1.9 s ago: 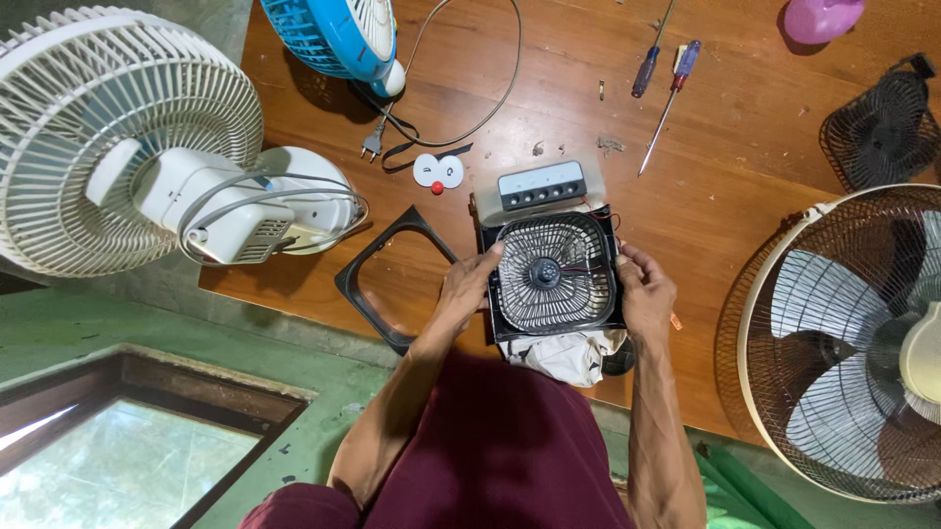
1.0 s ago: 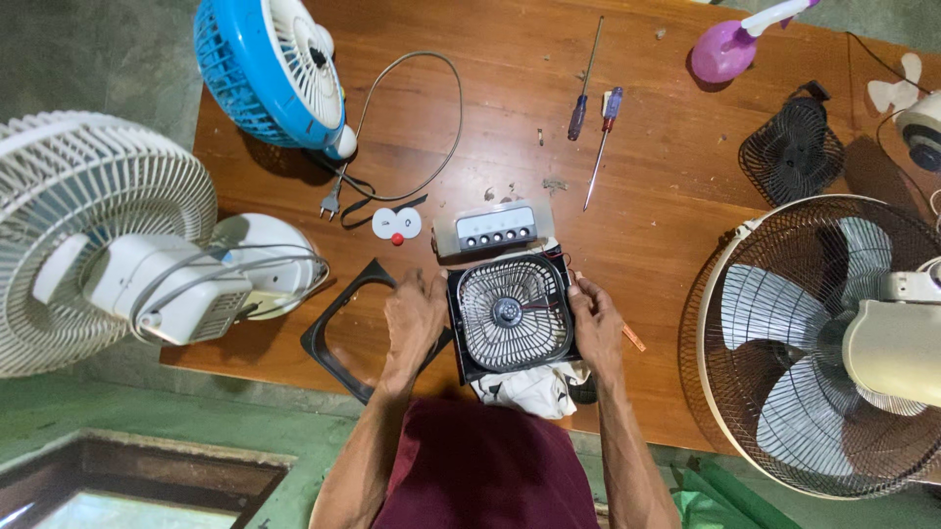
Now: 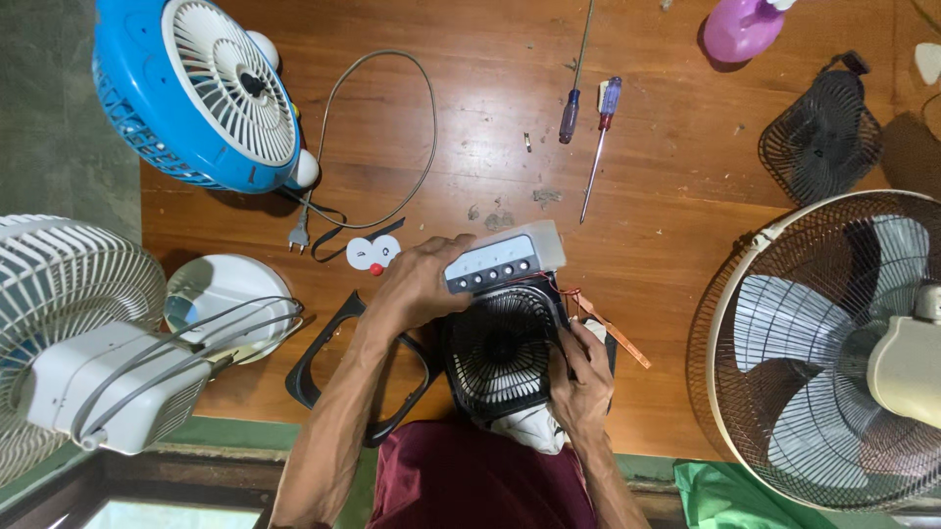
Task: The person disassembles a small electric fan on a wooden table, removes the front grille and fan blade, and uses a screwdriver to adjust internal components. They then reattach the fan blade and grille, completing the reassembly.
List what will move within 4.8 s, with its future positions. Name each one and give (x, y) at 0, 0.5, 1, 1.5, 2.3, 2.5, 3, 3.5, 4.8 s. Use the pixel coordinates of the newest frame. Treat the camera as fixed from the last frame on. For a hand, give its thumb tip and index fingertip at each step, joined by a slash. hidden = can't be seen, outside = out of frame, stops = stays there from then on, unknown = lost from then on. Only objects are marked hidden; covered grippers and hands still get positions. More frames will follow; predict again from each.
small black fan with grey control panel: (503, 323) (501, 325) (503, 326) (503, 326) (500, 325) (496, 333) (487, 345) (486, 338) (515, 334)
left hand: (463, 295)/(472, 235) (456, 300)/(469, 240) (455, 299)/(467, 245) (453, 306)/(467, 246) (462, 305)/(461, 246) (461, 301)/(455, 252) (427, 343)/(425, 325) (443, 327)/(439, 306) (455, 291)/(471, 284)
right hand: (557, 351)/(561, 329) (557, 350)/(562, 329) (556, 351)/(559, 330) (556, 350)/(561, 328) (558, 346)/(566, 327) (568, 315)/(579, 290) (454, 284)/(454, 260) (450, 280)/(449, 268) (578, 288)/(568, 276)

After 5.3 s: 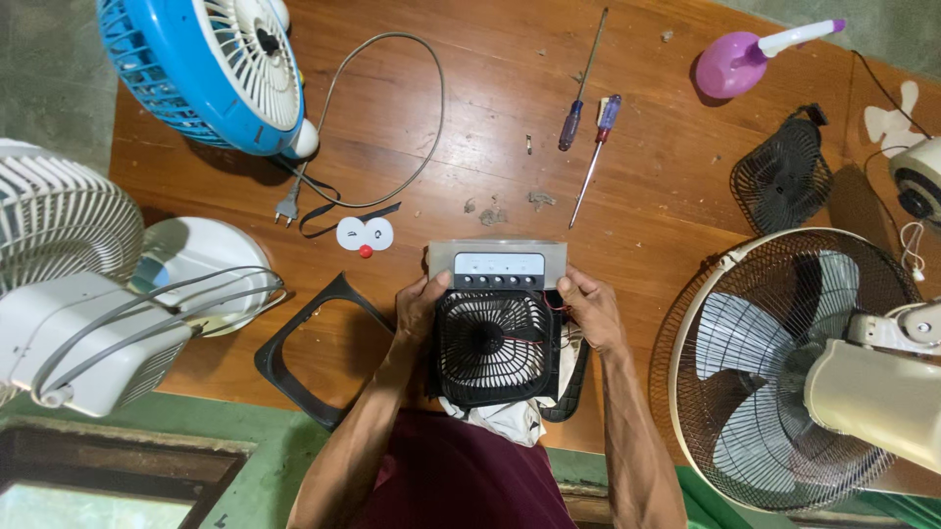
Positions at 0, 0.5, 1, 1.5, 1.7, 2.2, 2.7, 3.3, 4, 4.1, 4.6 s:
right hand: (559, 282)/(555, 265) (568, 282)/(551, 268) (555, 297)/(550, 272) (573, 305)/(561, 292) (566, 319)/(558, 313) (555, 318)/(557, 304) (559, 326)/(556, 296) (545, 301)/(560, 305) (549, 320)/(548, 302) (548, 317)/(547, 299) (547, 322)/(554, 306)

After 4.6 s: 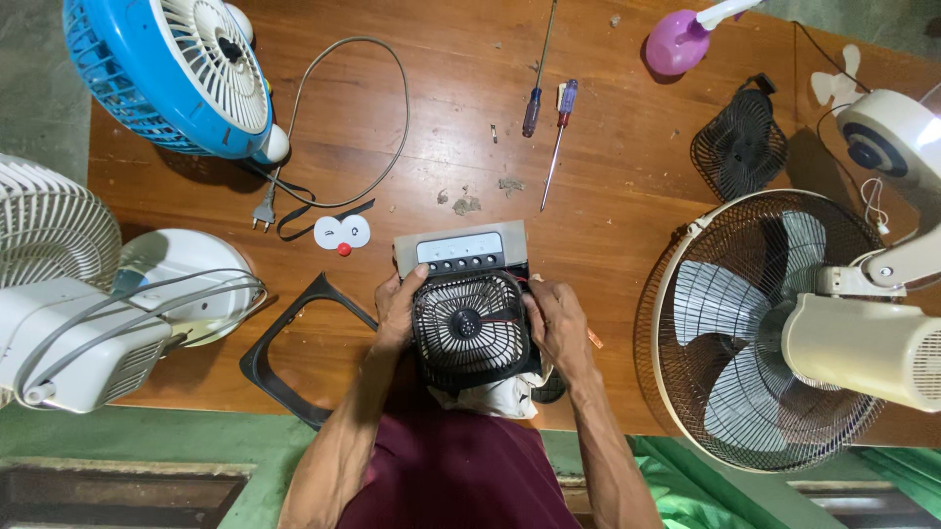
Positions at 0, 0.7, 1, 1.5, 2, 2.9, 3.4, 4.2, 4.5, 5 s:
right hand: (527, 298)/(532, 282) (525, 282)/(531, 277) (537, 296)/(521, 275) (544, 283)/(539, 284) (536, 304)/(535, 293) (537, 320)/(532, 297) (542, 333)/(553, 296) (543, 333)/(561, 294) (544, 318)/(569, 287) (533, 309)/(543, 284)

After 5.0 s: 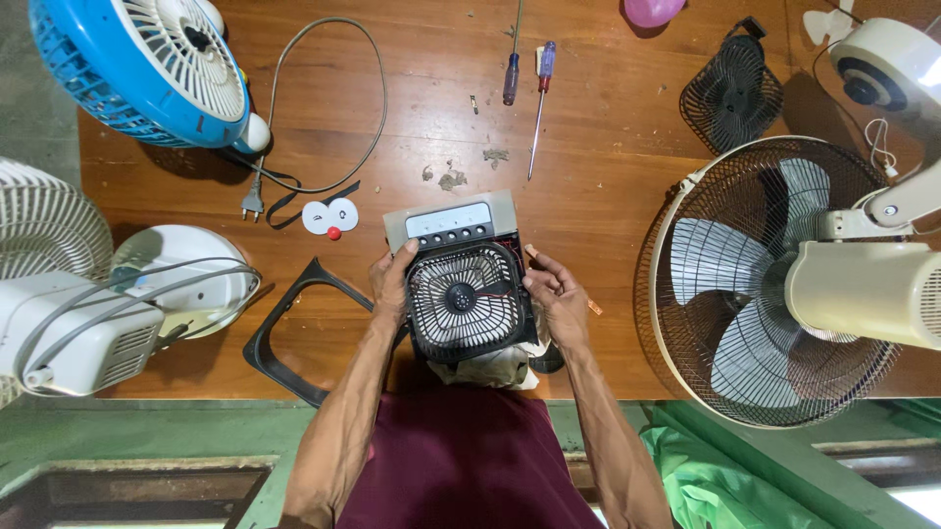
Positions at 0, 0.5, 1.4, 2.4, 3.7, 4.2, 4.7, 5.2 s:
small black fan with grey control panel: (460, 279) (463, 279) (461, 284) (461, 280) (467, 277) (449, 255) stops
left hand: (410, 244)/(422, 244) (414, 238)/(426, 240) (411, 243)/(420, 243) (414, 239)/(410, 236) (409, 238)/(388, 242) (391, 255)/(385, 243) (512, 246)/(509, 233) (622, 162)/(617, 146)
right hand: (528, 283)/(536, 257) (530, 273)/(529, 261) (528, 265)/(524, 263) (525, 252)/(525, 260) (536, 268)/(534, 258) (535, 255)/(534, 243) (591, 251)/(593, 238) (712, 147)/(709, 139)

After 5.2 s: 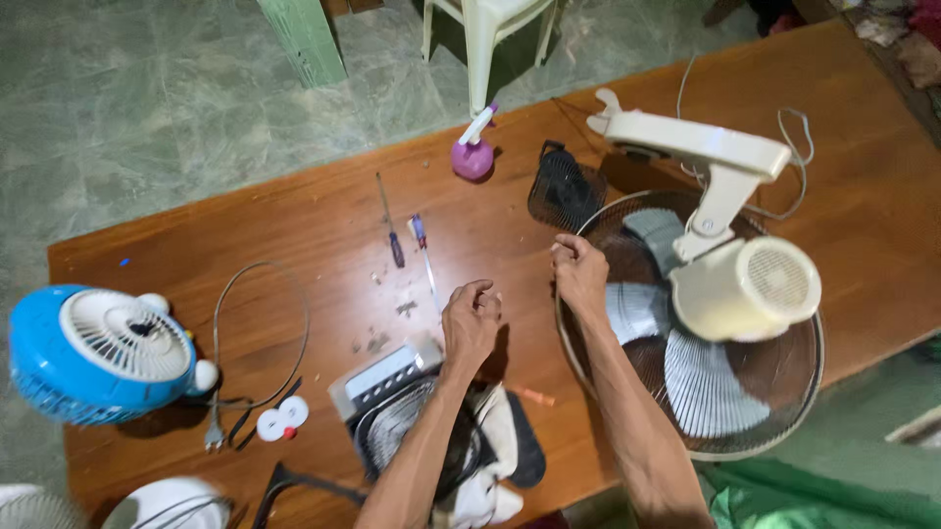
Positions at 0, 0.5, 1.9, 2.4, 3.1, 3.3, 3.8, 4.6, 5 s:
small black plastic motor cover: (554, 157) (541, 154) (471, 355) (440, 439) (420, 447) (419, 442) (426, 460) (440, 447) (444, 446)
left hand: (493, 296)/(487, 284) (517, 222)/(506, 215) (467, 352)/(468, 346) (427, 445)/(434, 444) (408, 440)/(415, 431) (413, 439)/(418, 434) (420, 481)/(404, 454) (432, 464)/(430, 446) (432, 459)/(441, 447)
right hand: (561, 249)/(559, 241) (551, 160)/(552, 150) (477, 354)/(472, 355) (457, 423)/(459, 435) (437, 459)/(439, 427) (434, 455)/(436, 424) (459, 455)/(453, 430) stops

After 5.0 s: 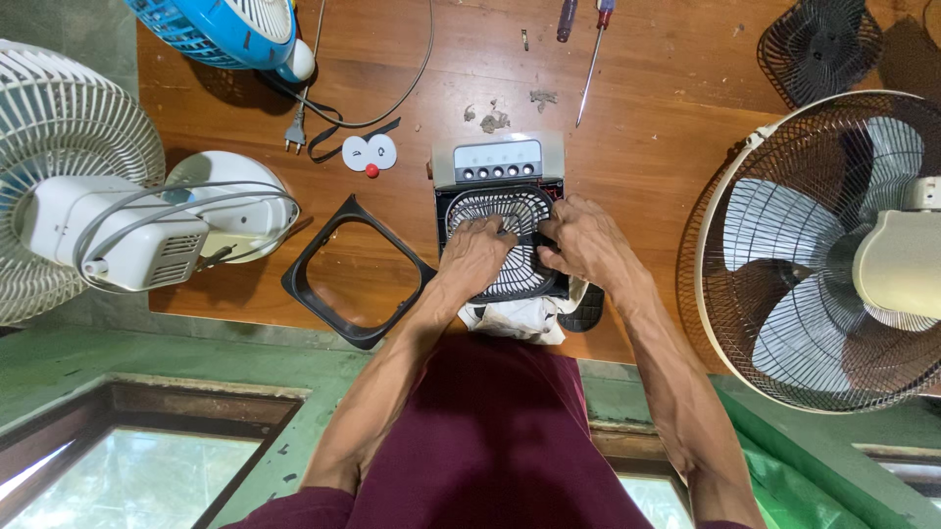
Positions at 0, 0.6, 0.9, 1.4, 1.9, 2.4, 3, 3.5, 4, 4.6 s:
left hand: (497, 248)/(509, 242) (493, 254)/(510, 241) (496, 253)/(510, 241) (506, 249)/(510, 245) (506, 243)/(523, 230) (508, 243)/(526, 233) (519, 240)/(522, 235) stops
right hand: (543, 252)/(543, 229) (537, 250)/(540, 227) (538, 248)/(539, 226) (549, 258)/(562, 224) (547, 253)/(550, 230) stops

